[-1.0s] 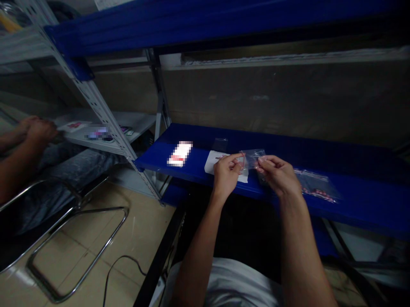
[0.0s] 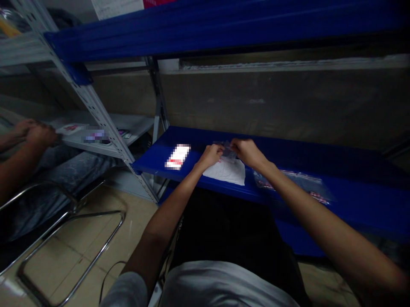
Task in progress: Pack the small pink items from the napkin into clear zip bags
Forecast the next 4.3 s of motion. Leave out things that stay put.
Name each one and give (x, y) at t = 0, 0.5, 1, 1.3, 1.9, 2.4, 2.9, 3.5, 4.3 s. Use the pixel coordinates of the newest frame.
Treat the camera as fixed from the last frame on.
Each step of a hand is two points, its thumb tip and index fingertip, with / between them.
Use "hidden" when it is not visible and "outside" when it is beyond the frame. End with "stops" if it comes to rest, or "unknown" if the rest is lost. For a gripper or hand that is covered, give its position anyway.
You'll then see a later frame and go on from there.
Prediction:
small clear zip bag: (228, 152) (229, 153) (230, 154) (231, 151) (238, 154) (239, 146) (237, 147) (235, 152) (227, 150)
left hand: (222, 153)/(227, 151) (222, 153)/(226, 153) (223, 154)/(226, 152) (223, 155)/(225, 149) (233, 152)/(233, 150) (239, 155)/(237, 149) (230, 150)/(233, 145) (228, 149)/(230, 147) (220, 149)/(218, 147)
right hand: (233, 149)/(230, 150) (231, 153)/(230, 147) (234, 160)/(234, 160) (234, 158)/(235, 159) (240, 155)/(242, 150) (243, 152)/(245, 150) (240, 149)/(241, 149) (237, 151)/(236, 151) (235, 150)/(230, 149)

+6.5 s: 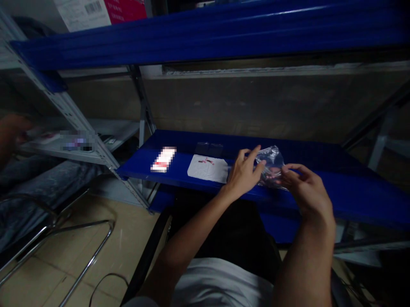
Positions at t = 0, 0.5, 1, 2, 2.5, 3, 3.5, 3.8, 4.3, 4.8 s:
small clear zip bag: (270, 165) (245, 170) (227, 166) (225, 166) (222, 165) (223, 161) (219, 162) (214, 151) (209, 155) (210, 158)
left hand: (265, 163)/(263, 151) (236, 167)/(237, 170) (232, 167)/(228, 169) (225, 164)/(225, 168) (214, 164)/(219, 165) (215, 162)/(218, 157) (208, 163)/(211, 159) (199, 151)/(202, 148) (204, 162)/(205, 159) (204, 163)/(204, 160)
right hand: (279, 169)/(284, 167) (250, 166)/(254, 160) (233, 162)/(234, 164) (226, 162)/(226, 166) (227, 163)/(228, 168) (237, 158)/(237, 158) (226, 164)/(230, 162) (221, 150)/(222, 150) (215, 153)/(211, 153) (216, 160)/(211, 152)

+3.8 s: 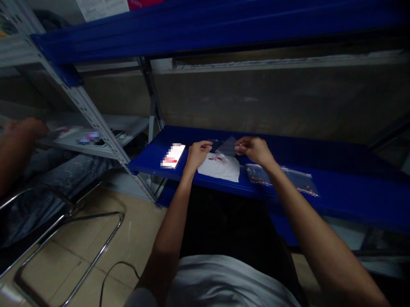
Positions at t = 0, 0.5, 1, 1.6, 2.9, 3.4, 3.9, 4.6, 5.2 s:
small clear zip bag: (227, 148) (221, 153) (221, 156) (224, 148) (243, 149) (249, 151) (244, 148) stops
small clear zip bag: (287, 177) (287, 177) (287, 177) (287, 177) (287, 177) (287, 177) (293, 178) (299, 172) (264, 169)
left hand: (210, 149)/(213, 145) (215, 160)/(216, 157) (214, 161)/(215, 158) (216, 154)/(216, 150) (236, 151)/(235, 147) (243, 152)/(243, 150) (280, 184)/(275, 174) (278, 173)/(282, 173) (240, 160)/(242, 156)
right hand: (233, 148)/(235, 147) (227, 151)/(223, 151) (228, 158)/(223, 149) (227, 152)/(228, 151) (242, 152)/(242, 149) (255, 149)/(254, 145) (304, 181)/(306, 181) (287, 165)/(283, 177) (251, 170)/(250, 171)

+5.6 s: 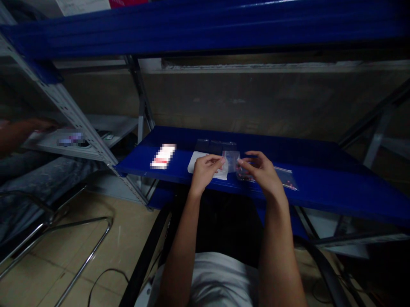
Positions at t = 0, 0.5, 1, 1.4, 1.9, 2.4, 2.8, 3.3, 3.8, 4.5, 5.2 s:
small clear zip bag: (231, 162) (227, 165) (224, 166) (227, 164) (228, 160) (224, 162) (223, 162) (213, 156) (200, 153) (199, 153) (203, 153)
left hand: (226, 160)/(225, 162) (230, 165)/(229, 166) (225, 161)/(224, 164) (222, 160)/(225, 164) (222, 160)/(225, 161) (221, 162)/(226, 158) (221, 161)/(220, 156) (200, 161)/(201, 158) (194, 159)/(197, 153) (193, 158)/(196, 158) (193, 158)/(196, 154)
right hand: (238, 159)/(244, 155) (225, 160)/(226, 163) (227, 159)/(225, 165) (228, 160)/(225, 163) (232, 160)/(232, 165) (227, 158)/(228, 164) (228, 161)/(228, 160) (219, 154)/(222, 155) (205, 150)/(203, 153) (201, 156)/(200, 151) (208, 156)/(207, 153)

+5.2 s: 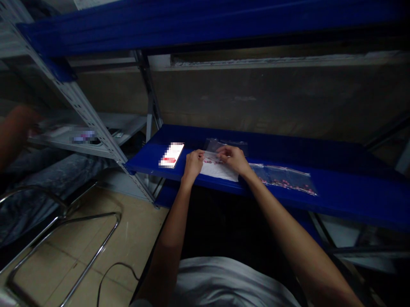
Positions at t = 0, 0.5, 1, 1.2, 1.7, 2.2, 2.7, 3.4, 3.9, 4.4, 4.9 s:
small clear zip bag: (214, 153) (224, 154) (227, 157) (220, 147) (216, 141) (213, 143) stops
small clear zip bag: (258, 172) (258, 172) (258, 172) (258, 172) (258, 172) (258, 172) (273, 174) (267, 163) (252, 167) (256, 166) (248, 170)
left hand: (202, 157)/(206, 153) (222, 157)/(219, 158) (226, 161)/(223, 157) (217, 155)/(217, 152) (208, 143)/(211, 140) (220, 145)/(221, 144) (260, 181)/(259, 180) (242, 161)/(235, 147) (232, 161)/(231, 163) (244, 164)/(240, 164) (250, 167)/(247, 167)
right hand: (218, 156)/(217, 152) (228, 158)/(233, 154) (228, 163)/(231, 162) (221, 153)/(224, 147) (217, 146)/(221, 139) (254, 150)/(255, 144) (272, 165)/(269, 161) (251, 162)/(252, 161) (245, 162)/(247, 159) (239, 160)/(238, 162) (243, 160)/(244, 165)

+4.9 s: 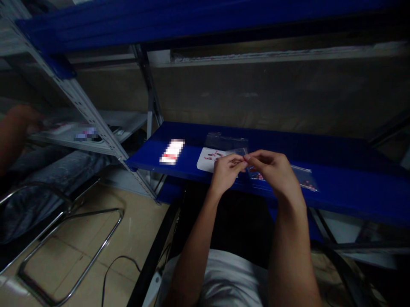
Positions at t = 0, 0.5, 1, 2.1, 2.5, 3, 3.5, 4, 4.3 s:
small clear zip bag: (241, 159) (240, 160) (238, 161) (238, 163) (238, 161) (238, 153) (235, 157) (226, 150) (225, 151)
left hand: (250, 162)/(247, 163) (253, 162)/(254, 164) (250, 162)/(253, 164) (240, 156)/(241, 156) (233, 158)/(244, 157) (232, 158)/(239, 151) (228, 160)/(235, 154) (215, 151)/(218, 146) (219, 157)/(221, 151)

